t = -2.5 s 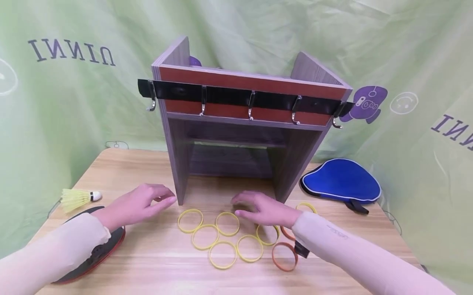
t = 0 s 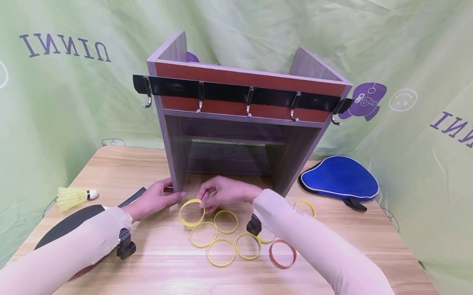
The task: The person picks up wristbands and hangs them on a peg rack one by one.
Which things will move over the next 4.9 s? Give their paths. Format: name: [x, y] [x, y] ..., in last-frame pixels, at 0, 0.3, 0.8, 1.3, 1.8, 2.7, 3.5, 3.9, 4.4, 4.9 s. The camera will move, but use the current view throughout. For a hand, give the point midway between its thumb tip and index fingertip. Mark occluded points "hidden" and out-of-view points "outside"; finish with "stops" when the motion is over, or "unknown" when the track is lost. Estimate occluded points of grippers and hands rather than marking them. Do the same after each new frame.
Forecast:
yellow wristband: [192, 213] [184, 192] [155, 162] [143, 128] [149, 123] stops
right hand: [199, 205] [195, 188] [174, 164] [163, 139] [166, 135] [171, 144] [224, 185] [235, 210] [235, 218] [234, 216]

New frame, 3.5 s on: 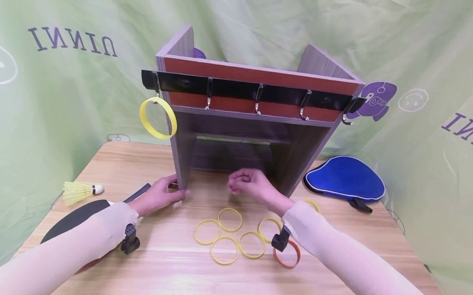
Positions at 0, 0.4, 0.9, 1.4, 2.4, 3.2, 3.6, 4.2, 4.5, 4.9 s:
yellow wristband: [230, 220] [230, 220] [230, 220] [231, 219] [230, 202] [216, 156] [215, 132] [211, 123] [209, 124] [206, 121]
right hand: [229, 183] [240, 209] [240, 216] [238, 214] [240, 200] [231, 157] [232, 137] [224, 130] [223, 134] [224, 142]

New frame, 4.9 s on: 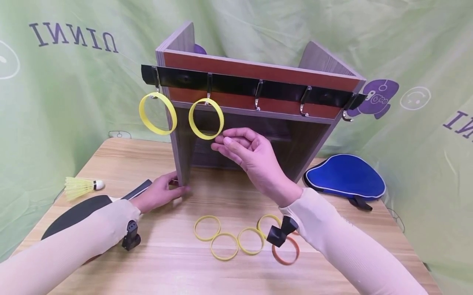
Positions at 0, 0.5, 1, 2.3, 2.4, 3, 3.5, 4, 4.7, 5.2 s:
yellow wristband: [208, 228] [208, 228] [208, 228] [209, 221] [209, 220] [212, 206] [222, 177] [241, 144] [250, 122] [249, 125]
right hand: [224, 138] [216, 183] [215, 215] [216, 216] [217, 215] [222, 202] [235, 175] [256, 145] [266, 127] [262, 132]

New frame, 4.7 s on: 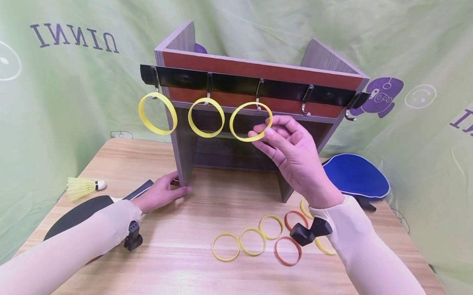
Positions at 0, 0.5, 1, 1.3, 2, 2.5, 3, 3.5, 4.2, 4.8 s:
yellow wristband: [226, 247] [226, 247] [226, 247] [226, 247] [226, 247] [226, 248] [227, 241] [228, 231] [244, 195] [266, 178]
right hand: [267, 127] [263, 132] [261, 140] [244, 167] [224, 227] [224, 238] [226, 230] [235, 219] [257, 192] [279, 173]

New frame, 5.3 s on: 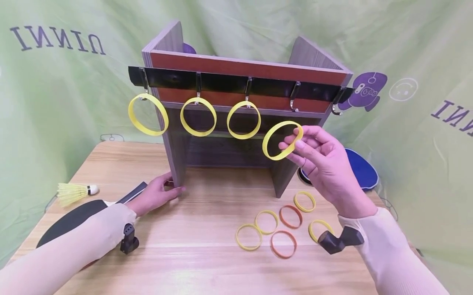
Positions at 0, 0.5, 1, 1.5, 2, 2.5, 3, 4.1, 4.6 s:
yellow wristband: [282, 140] [289, 119] [286, 125] stops
yellow wristband: [248, 237] [248, 237] [248, 237] [248, 237] [248, 237] [250, 237] [240, 234] [271, 189] [304, 159]
right hand: [295, 138] [303, 123] [293, 132] [271, 164] [241, 220] [244, 228] [240, 226] [280, 187] [317, 155]

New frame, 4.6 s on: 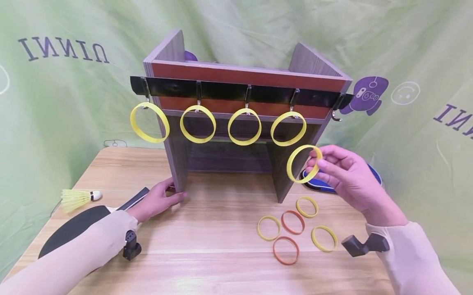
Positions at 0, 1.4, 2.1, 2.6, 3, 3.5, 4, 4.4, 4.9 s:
yellow wristband: [305, 164] [331, 133] stops
yellow wristband: [269, 228] [269, 228] [269, 228] [268, 230] [268, 230] [248, 232] [212, 219] [181, 181] [150, 132]
right hand: [317, 160] [323, 153] [266, 211] [263, 221] [262, 221] [251, 221] [220, 210] [197, 178] [172, 138]

